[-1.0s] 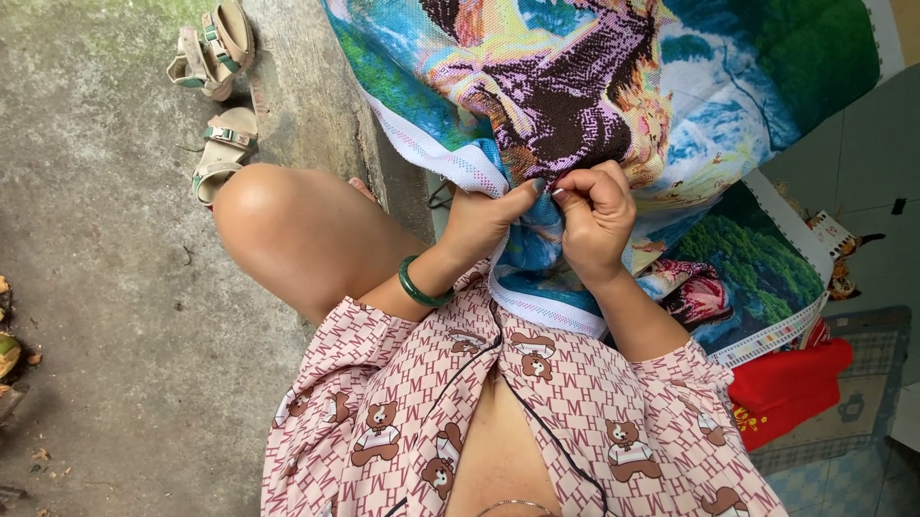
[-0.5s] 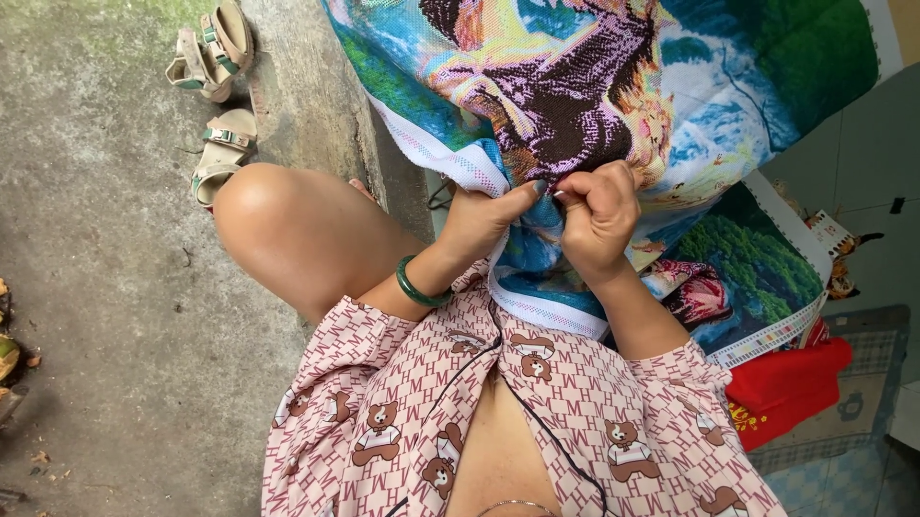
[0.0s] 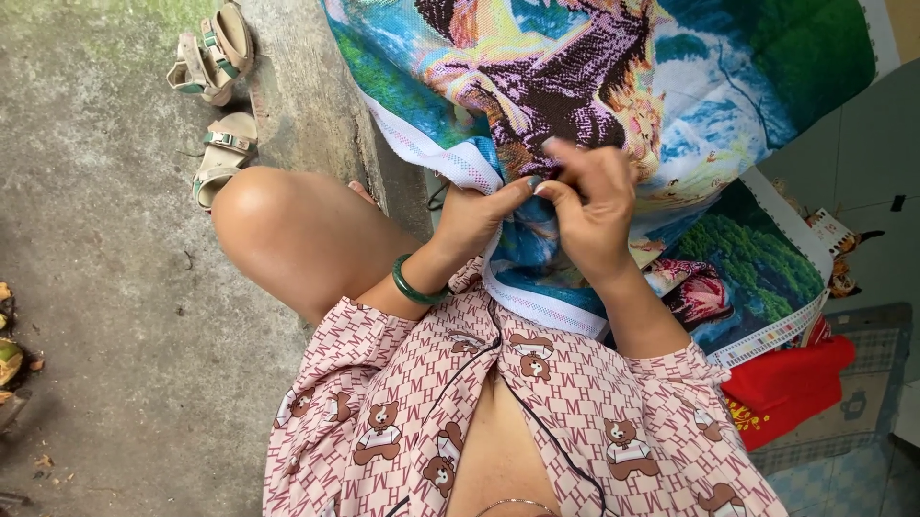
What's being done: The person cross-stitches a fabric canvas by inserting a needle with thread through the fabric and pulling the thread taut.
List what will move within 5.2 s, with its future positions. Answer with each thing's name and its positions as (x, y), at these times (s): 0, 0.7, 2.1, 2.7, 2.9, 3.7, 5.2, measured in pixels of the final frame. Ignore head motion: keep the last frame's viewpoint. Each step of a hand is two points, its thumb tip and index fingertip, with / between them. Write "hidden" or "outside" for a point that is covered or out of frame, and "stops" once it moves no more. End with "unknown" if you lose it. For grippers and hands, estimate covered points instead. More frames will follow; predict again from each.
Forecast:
needle with red thread: (540, 180) (859, 211) (528, 188) (527, 187) (528, 184) hidden (532, 186)
left hand: (538, 186)/(523, 163) (510, 169)/(505, 177) (520, 177)/(497, 150) (516, 181)/(496, 154) (523, 181)/(506, 152) (509, 172)/(505, 169) (525, 186)/(503, 167)
right hand: (539, 178)/(548, 162) outside/(890, 245) (533, 192)/(532, 182) (529, 188)/(530, 189) (532, 182)/(545, 173) unknown

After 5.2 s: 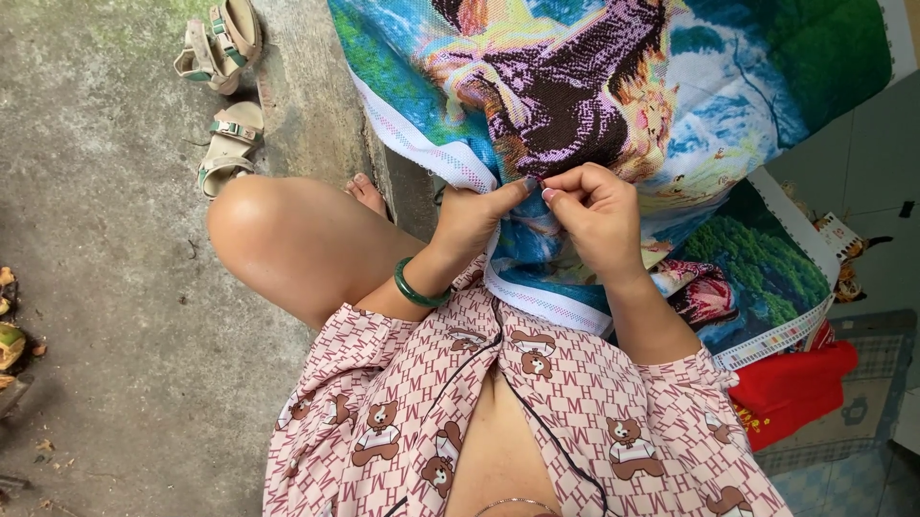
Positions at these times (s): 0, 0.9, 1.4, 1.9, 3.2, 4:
needle with red thread: (542, 185) (544, 187) (536, 187) (536, 194) (659, 143) (544, 178)
left hand: (536, 185)/(513, 165) (537, 187)/(516, 162) (525, 180)/(510, 160) (528, 184)/(516, 162) (519, 164)/(513, 169) (518, 169)/(512, 163)
right hand: (548, 196)/(545, 183) (548, 191)/(545, 178) (540, 190)/(541, 185) (539, 193)/(541, 195) (684, 134)/(677, 135) (560, 181)/(549, 177)

